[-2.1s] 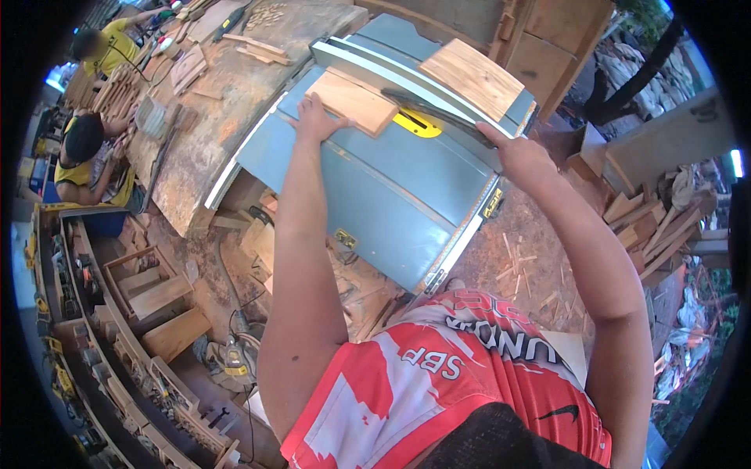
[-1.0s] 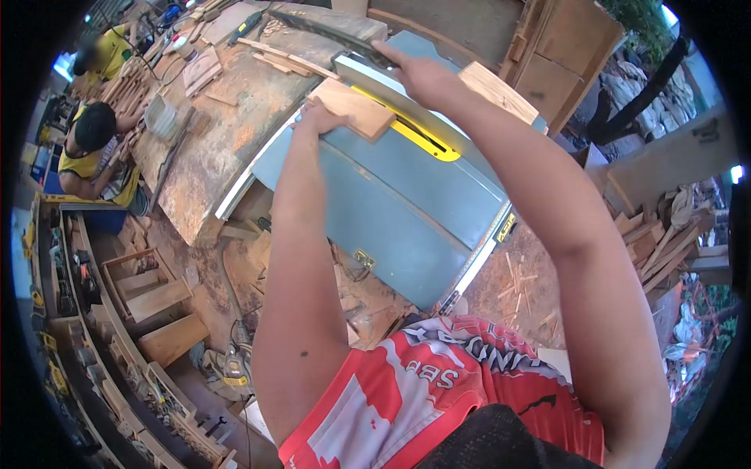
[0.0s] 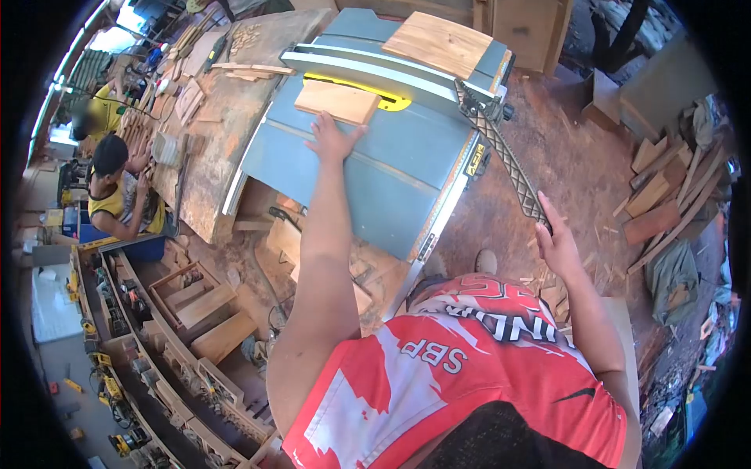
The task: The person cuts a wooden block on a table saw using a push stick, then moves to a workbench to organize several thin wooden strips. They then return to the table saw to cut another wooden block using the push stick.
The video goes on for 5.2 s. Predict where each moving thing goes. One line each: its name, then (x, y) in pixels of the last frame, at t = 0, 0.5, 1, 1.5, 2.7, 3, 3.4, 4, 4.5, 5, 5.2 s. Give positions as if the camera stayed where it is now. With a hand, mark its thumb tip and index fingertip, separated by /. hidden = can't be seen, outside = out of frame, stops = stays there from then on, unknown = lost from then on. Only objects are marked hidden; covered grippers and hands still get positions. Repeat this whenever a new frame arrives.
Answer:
wooden block: (338, 102) (329, 98) (318, 94) (317, 116) (418, 124) (413, 121) (405, 118) (402, 116) (407, 114) (397, 111) (391, 110)
black lattice push stick: (502, 152) (511, 170) (503, 172) (503, 167) (550, 189) (547, 183) (544, 156) (526, 141) (500, 126) (488, 122) (483, 118)
left hand: (368, 128)/(321, 110) (356, 122)/(317, 106) (342, 117)/(305, 101) (340, 145)/(313, 123) (457, 160)/(418, 137) (449, 153)/(415, 133) (439, 151)/(416, 136) (436, 149)/(413, 132) (430, 147)/(407, 130) (418, 141)/(394, 126) (413, 139)/(388, 123)
right hand: (538, 224)/(541, 193) (546, 246)/(548, 212) (540, 251)/(544, 216) (536, 254)/(541, 219) (585, 246)/(586, 220) (590, 234)/(583, 206) (598, 195)/(575, 165) (589, 177)/(564, 149) (577, 165)/(543, 136) (560, 153)/(525, 123) (557, 151)/(522, 123)

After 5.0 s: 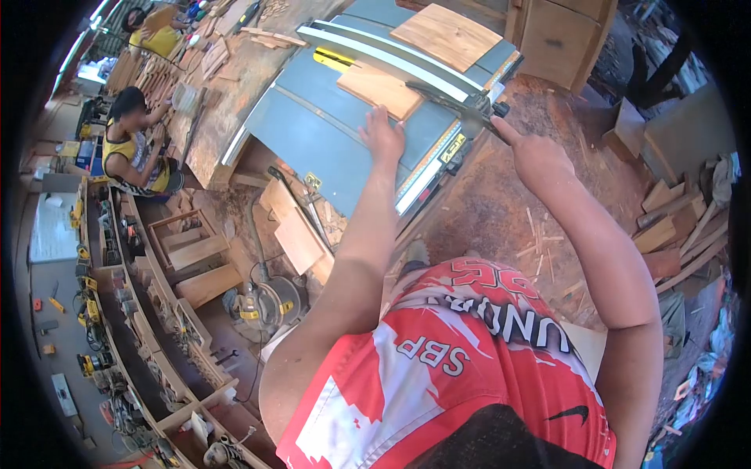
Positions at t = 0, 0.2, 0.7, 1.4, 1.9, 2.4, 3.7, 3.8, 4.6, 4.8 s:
wooden block: (380, 90) (375, 88) (358, 87) (343, 84) (332, 81) (322, 77) (317, 70) (317, 70) (312, 67) (309, 65)
black lattice push stick: (455, 107) (450, 102) (434, 93) (413, 87) (402, 80) (390, 75) (328, 45) (310, 40) (356, 83) (351, 77)
left hand: (402, 122)/(382, 105) (398, 120)/(377, 102) (356, 155)/(336, 139) (356, 164)/(337, 148) unknown
right hand: (530, 148)/(496, 113) (526, 146)/(494, 113) (504, 129)/(476, 101) (482, 114)/(452, 88) (468, 102)/(441, 82) (455, 98)/(432, 74) (364, 41)/(354, 35) (339, 35)/(326, 30) (405, 112)/(384, 95) (393, 101)/(375, 85)

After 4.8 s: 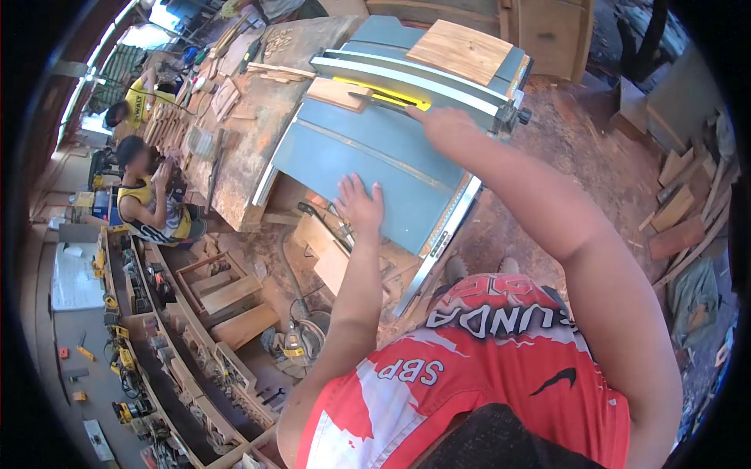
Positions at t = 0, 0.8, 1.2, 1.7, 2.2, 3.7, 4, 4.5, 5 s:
wooden block: (338, 95) (300, 98) (305, 101) (400, 159) (465, 146) (457, 132) (447, 127) (451, 123) (453, 108)
black lattice push stick: (387, 103) (369, 163) (478, 179) (495, 165) (567, 167) (551, 152) (552, 165) (543, 154) (518, 128)
left hand: (376, 182)/(351, 172) (307, 144)/(293, 135) (323, 124)/(315, 115) (416, 173)/(385, 152) (466, 159)/(437, 138) (492, 156)/(443, 129) (479, 146)/(429, 123) (480, 151)/(440, 131) unknown
right hand: (433, 123)/(411, 108) (446, 202)/(426, 176) (523, 253)/(523, 220) (534, 242)/(536, 213) (579, 233)/(582, 215) (555, 223)/(558, 227) (570, 237)/(572, 241) (607, 203)/(591, 174) (592, 174)/(562, 142)

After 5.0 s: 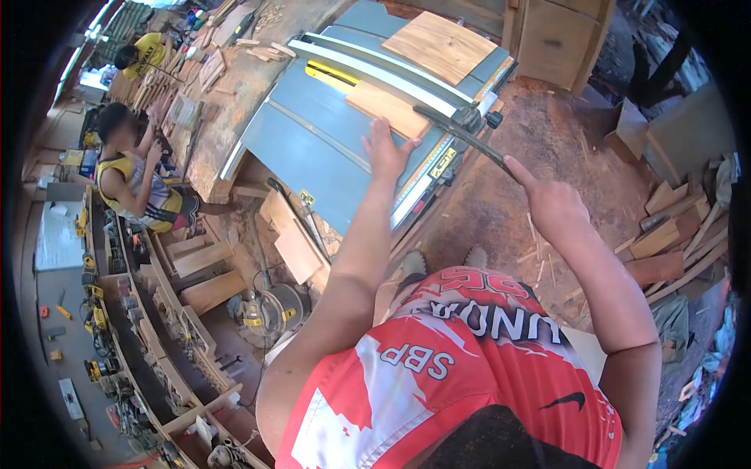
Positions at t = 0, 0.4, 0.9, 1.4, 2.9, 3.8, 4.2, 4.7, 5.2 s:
wooden block: (387, 110) (379, 106) (373, 104) (356, 106) (326, 93) (311, 88) (312, 85) (312, 85) (298, 99)
black lattice push stick: (464, 135) (450, 129) (444, 129) (425, 119) (386, 98) (365, 89) (331, 72) (290, 62) (297, 79)
right hand: (542, 195)/(513, 156) (527, 181)/(496, 143) (518, 170)/(489, 139) (501, 161)/(471, 129) (451, 116)/(428, 94) (424, 100)/(400, 82) (371, 72)/(358, 63) (328, 56)/(311, 49) (326, 71)/(311, 64)

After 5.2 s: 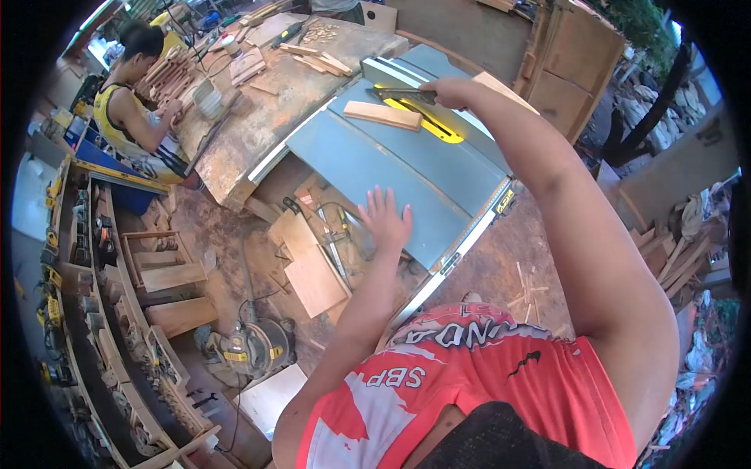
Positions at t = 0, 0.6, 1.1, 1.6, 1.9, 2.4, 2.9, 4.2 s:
wooden block: (383, 115) (397, 188) (477, 184) (481, 165) (474, 159) (471, 158) (483, 152) (461, 136)
black lattice push stick: (402, 94) (469, 172) (537, 203) (550, 203) (559, 208) (565, 209) (553, 189) (528, 165)
left hand: (406, 205)/(386, 186) (421, 199)/(396, 177) (498, 202)/(480, 174) (503, 184)/(480, 160) (502, 188)/(477, 164) (498, 186)/(472, 161) (494, 179)/(469, 155) (471, 164)/(457, 148)
right hand: (438, 96)/(418, 85) (511, 226)/(509, 196) (555, 265)/(556, 251) (573, 260)/(572, 246) (589, 253)/(588, 233) (601, 247)/(593, 225) (595, 229)/(580, 203) (571, 202)/(557, 178)

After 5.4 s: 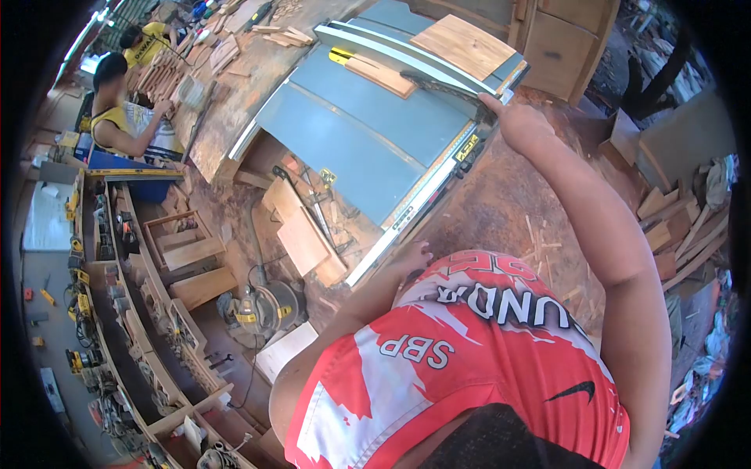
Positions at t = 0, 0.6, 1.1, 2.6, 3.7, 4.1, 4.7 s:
wooden block: (380, 76) (366, 72) (357, 70) (340, 65) (309, 142) (347, 148) (373, 148)
black lattice push stick: (447, 88) (430, 80) (419, 74) (372, 46) (360, 129) (438, 159) (547, 184)
left hand: (431, 253)/(428, 242) (421, 263)/(418, 259) (409, 270)/(406, 269) (382, 303)/(377, 301) (343, 162)/(320, 144) (390, 168)/(369, 146) (409, 170)/(379, 147)
right hand: (512, 113)/(482, 91) (489, 98)/(464, 79) (479, 88)/(447, 69) (420, 63)/(401, 46) (414, 135)/(393, 119) (494, 221)/(488, 188) (517, 222)/(516, 223)

